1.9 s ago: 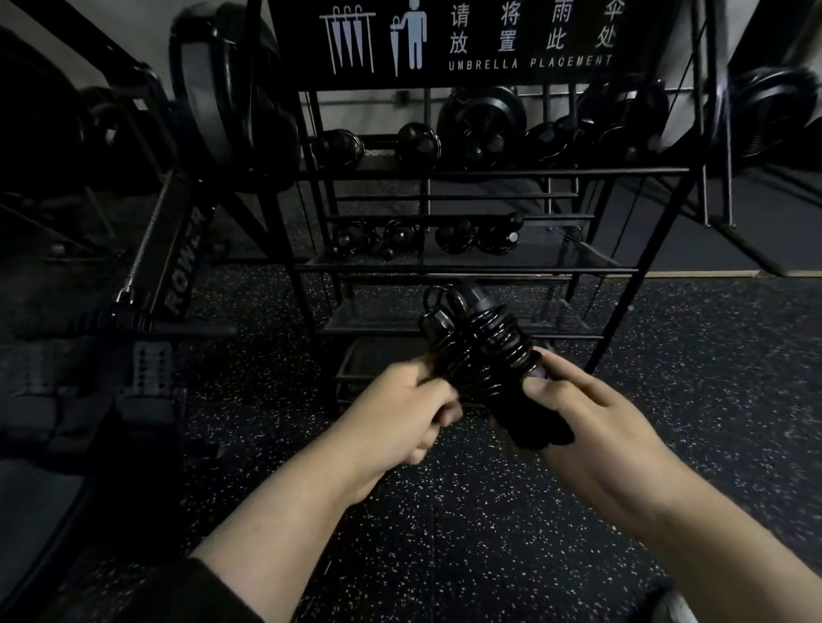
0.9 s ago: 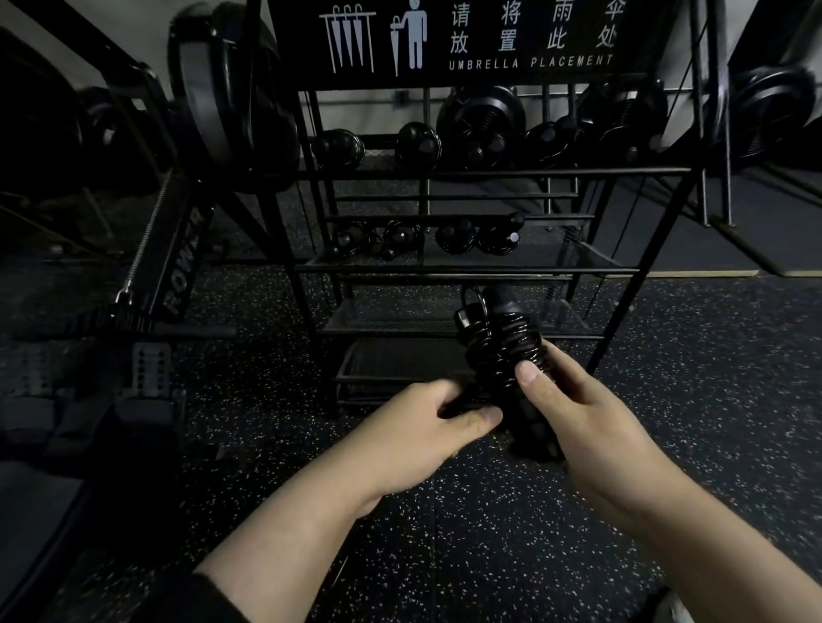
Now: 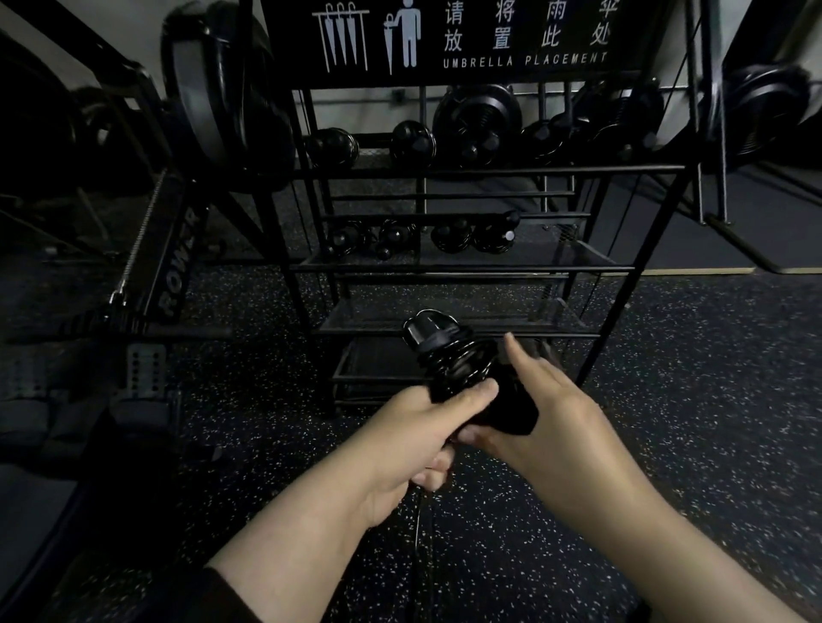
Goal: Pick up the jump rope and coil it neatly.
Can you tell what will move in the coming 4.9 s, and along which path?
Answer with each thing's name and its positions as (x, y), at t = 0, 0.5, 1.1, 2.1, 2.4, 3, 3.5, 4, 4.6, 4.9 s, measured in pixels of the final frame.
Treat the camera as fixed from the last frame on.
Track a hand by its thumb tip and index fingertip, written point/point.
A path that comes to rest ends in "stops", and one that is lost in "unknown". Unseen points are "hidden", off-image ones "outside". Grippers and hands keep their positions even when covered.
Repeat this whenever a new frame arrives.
black coiled jump rope: (473, 375) (491, 369) (484, 420) (479, 400) (472, 391) (515, 386) (505, 401) (516, 421) (521, 428) (522, 427)
left hand: (499, 380)/(490, 415) (503, 396)/(494, 414) (460, 425)/(465, 412) (433, 365)/(470, 363) (428, 355)/(467, 351) (465, 351)/(482, 316) (458, 334)/(445, 314) (472, 351)/(478, 324) (471, 380)/(474, 312) (466, 360)/(487, 339)
right hand: (458, 432)/(507, 317) (491, 417)/(484, 389) (507, 468)/(491, 378) (485, 469)/(468, 421) (454, 461)/(486, 315) (515, 364)/(478, 371) (511, 379)/(472, 339) (507, 364)/(472, 369) (493, 367)/(493, 383) (488, 364)/(494, 381)

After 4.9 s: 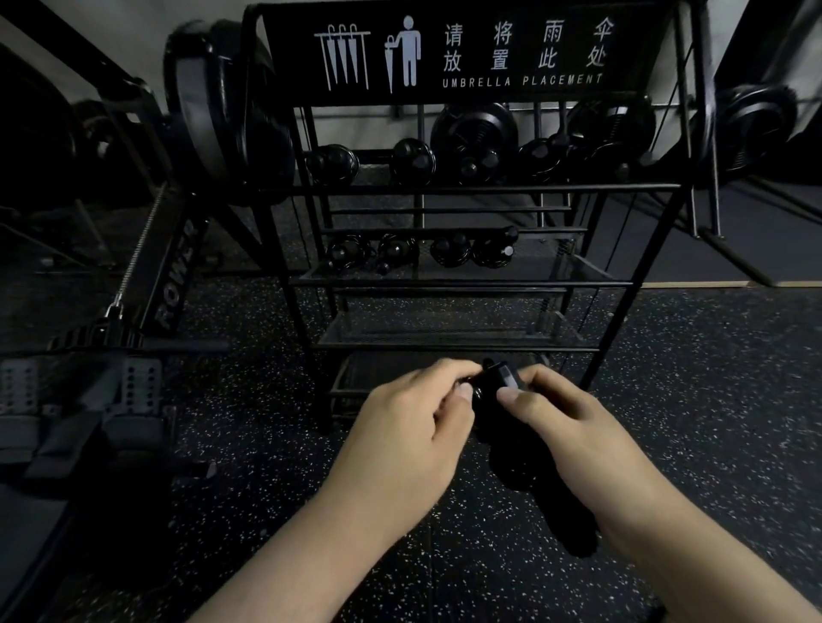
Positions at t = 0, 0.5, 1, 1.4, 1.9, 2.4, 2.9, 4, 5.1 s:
black coiled jump rope: (527, 450) (523, 445) (530, 435) (529, 441) (525, 448) (521, 445) (509, 460) (503, 458) (470, 425)
left hand: (469, 381)/(490, 359) (468, 397)/(488, 366) (447, 368)/(469, 342) (469, 379)/(474, 370) (465, 387)/(482, 362) (455, 407)/(478, 381) (452, 393)/(459, 395) (466, 403)/(488, 376) (467, 373)/(467, 375)
right hand: (491, 384)/(498, 401) (494, 386)/(497, 390) (510, 368)/(506, 389) (502, 377)/(501, 395) (489, 392)/(495, 396) (485, 396)/(492, 390) (467, 409)/(487, 408) (474, 422)/(469, 402) (486, 380)/(465, 384)

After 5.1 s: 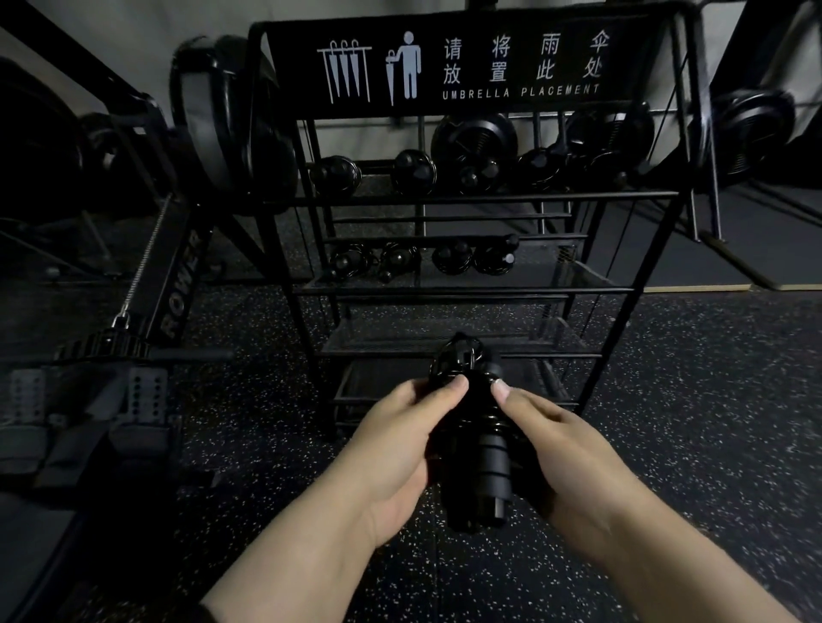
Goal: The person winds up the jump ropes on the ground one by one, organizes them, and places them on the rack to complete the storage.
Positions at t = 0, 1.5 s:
black coiled jump rope: (474, 433) (544, 251)
left hand: (470, 382)/(470, 383) (393, 272)/(405, 278)
right hand: (489, 388)/(468, 391) (533, 263)/(562, 269)

